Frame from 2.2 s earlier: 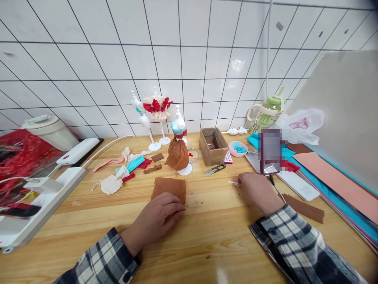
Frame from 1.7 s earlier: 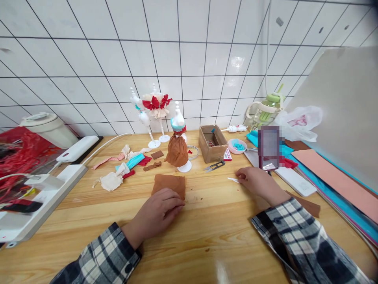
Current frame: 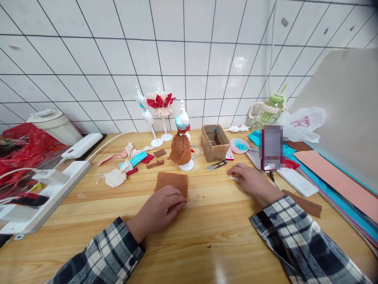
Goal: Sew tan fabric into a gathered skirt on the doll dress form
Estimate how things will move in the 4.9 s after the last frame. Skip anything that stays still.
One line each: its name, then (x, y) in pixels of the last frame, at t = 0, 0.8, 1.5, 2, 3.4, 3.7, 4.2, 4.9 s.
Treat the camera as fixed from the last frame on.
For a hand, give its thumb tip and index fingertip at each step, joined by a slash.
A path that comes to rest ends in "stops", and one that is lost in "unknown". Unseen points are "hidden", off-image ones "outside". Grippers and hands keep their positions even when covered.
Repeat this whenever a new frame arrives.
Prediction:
small white strip: (234, 178) hidden hidden (219, 171) (198, 181) stops
right hand: (243, 179)/(230, 174) (231, 175)/(230, 177) (239, 173)/(242, 177) (234, 173)/(227, 170) (244, 180)/(240, 182) stops

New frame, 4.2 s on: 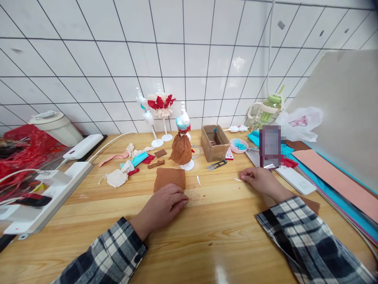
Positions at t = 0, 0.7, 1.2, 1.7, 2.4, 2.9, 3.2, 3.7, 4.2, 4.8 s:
left hand: (185, 202)/(189, 202) (185, 202)/(189, 203) (185, 202)/(189, 203) (185, 201)/(188, 202) (185, 202)/(188, 203) (185, 202)/(189, 202) (185, 202)/(188, 202) (185, 201)/(189, 201) (205, 200)/(208, 196) (208, 206)/(206, 207)
right hand: (242, 177)/(241, 181) (242, 179)/(240, 178) (242, 176)/(239, 177) (241, 176)/(242, 179) (244, 176)/(241, 178) (243, 177)/(240, 178) (241, 177)/(241, 178) (239, 174)/(237, 177) (217, 191)/(216, 195) (216, 193)/(215, 198)

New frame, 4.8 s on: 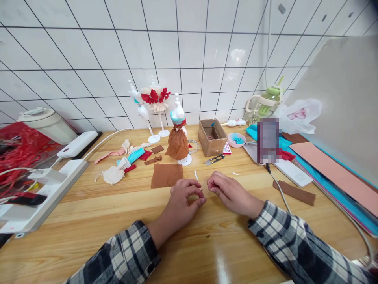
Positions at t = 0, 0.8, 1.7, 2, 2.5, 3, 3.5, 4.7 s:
left hand: (205, 200)/(203, 201) (194, 191)/(193, 182) (187, 186)/(173, 161) (185, 186)/(176, 163) (189, 192)/(182, 165) (204, 197)/(181, 166) (199, 189)/(181, 167) (196, 191)/(183, 168)
right hand: (212, 187)/(211, 192) (236, 173)/(236, 174) (239, 168)/(233, 165) (240, 175)/(233, 174) (238, 172)/(236, 174) (207, 184)/(203, 185) (201, 191)/(197, 189) (221, 169)/(214, 167)

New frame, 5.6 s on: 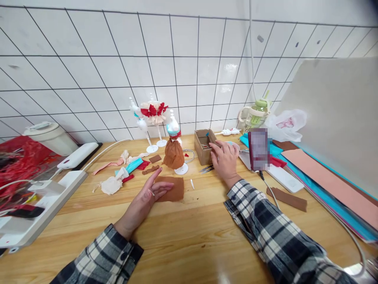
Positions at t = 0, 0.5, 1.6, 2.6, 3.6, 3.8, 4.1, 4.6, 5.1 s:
tan fabric square: (169, 189) (176, 196) (176, 197) (178, 193) (176, 191) stops
left hand: (151, 188)/(160, 170) (158, 193)/(167, 174) (158, 188)/(166, 175) (168, 197)/(170, 177) (175, 205)/(186, 188) (174, 202)/(182, 184) (176, 207)/(188, 190) (176, 207)/(189, 192) (177, 209)/(189, 193)
right hand: (214, 152)/(210, 145) (211, 156)/(209, 147) (187, 206)/(189, 207) (189, 204)/(188, 204) (190, 188)/(192, 178) (202, 176)/(205, 173) (213, 170)/(212, 170) stops

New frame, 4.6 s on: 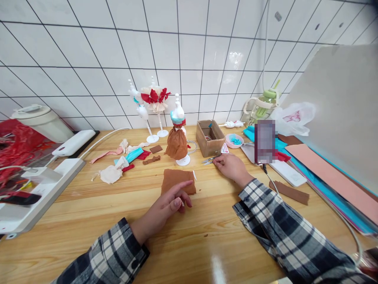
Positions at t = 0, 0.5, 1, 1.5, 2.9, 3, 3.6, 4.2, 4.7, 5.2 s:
black thread snips: (211, 160) (211, 162) (214, 170) (213, 167) (213, 166) (213, 166) (213, 166) (212, 169) (216, 163) (212, 165)
left hand: (181, 198)/(192, 183) (181, 199)/(192, 184) (181, 199)/(192, 184) (183, 201)/(193, 185) (183, 190)/(185, 176) (184, 190)/(184, 176) (187, 190)/(182, 174) (186, 199)/(190, 184) (220, 184)/(217, 181) (222, 187)/(216, 181)
right hand: (216, 162)/(214, 163) (218, 162)/(213, 161) (219, 167)/(216, 169) (221, 173)/(216, 169) (191, 187)/(188, 194) (188, 191)/(186, 198) (188, 191)/(186, 193) (209, 168)/(208, 169) (220, 163)/(216, 157) (218, 164)/(215, 162)

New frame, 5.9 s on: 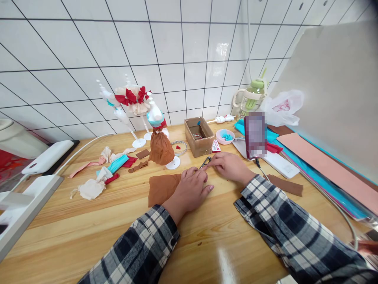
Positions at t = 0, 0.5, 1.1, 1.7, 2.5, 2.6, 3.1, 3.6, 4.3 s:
black thread snips: (205, 163) (205, 164) (202, 171) (203, 168) stops
left hand: (212, 188)/(207, 184) (205, 180)/(201, 179) (163, 209)/(168, 206) (164, 205)/(166, 205) (167, 203)/(168, 205) (167, 203)/(168, 205) (165, 203)/(167, 205) (161, 203)/(165, 202) (158, 201)/(163, 202)
right hand: (216, 164)/(206, 164) (216, 163)/(208, 163) (202, 172)/(199, 169) (179, 201)/(179, 202) (184, 198)/(184, 200) (184, 197)/(184, 198) (184, 196)/(185, 198) stops

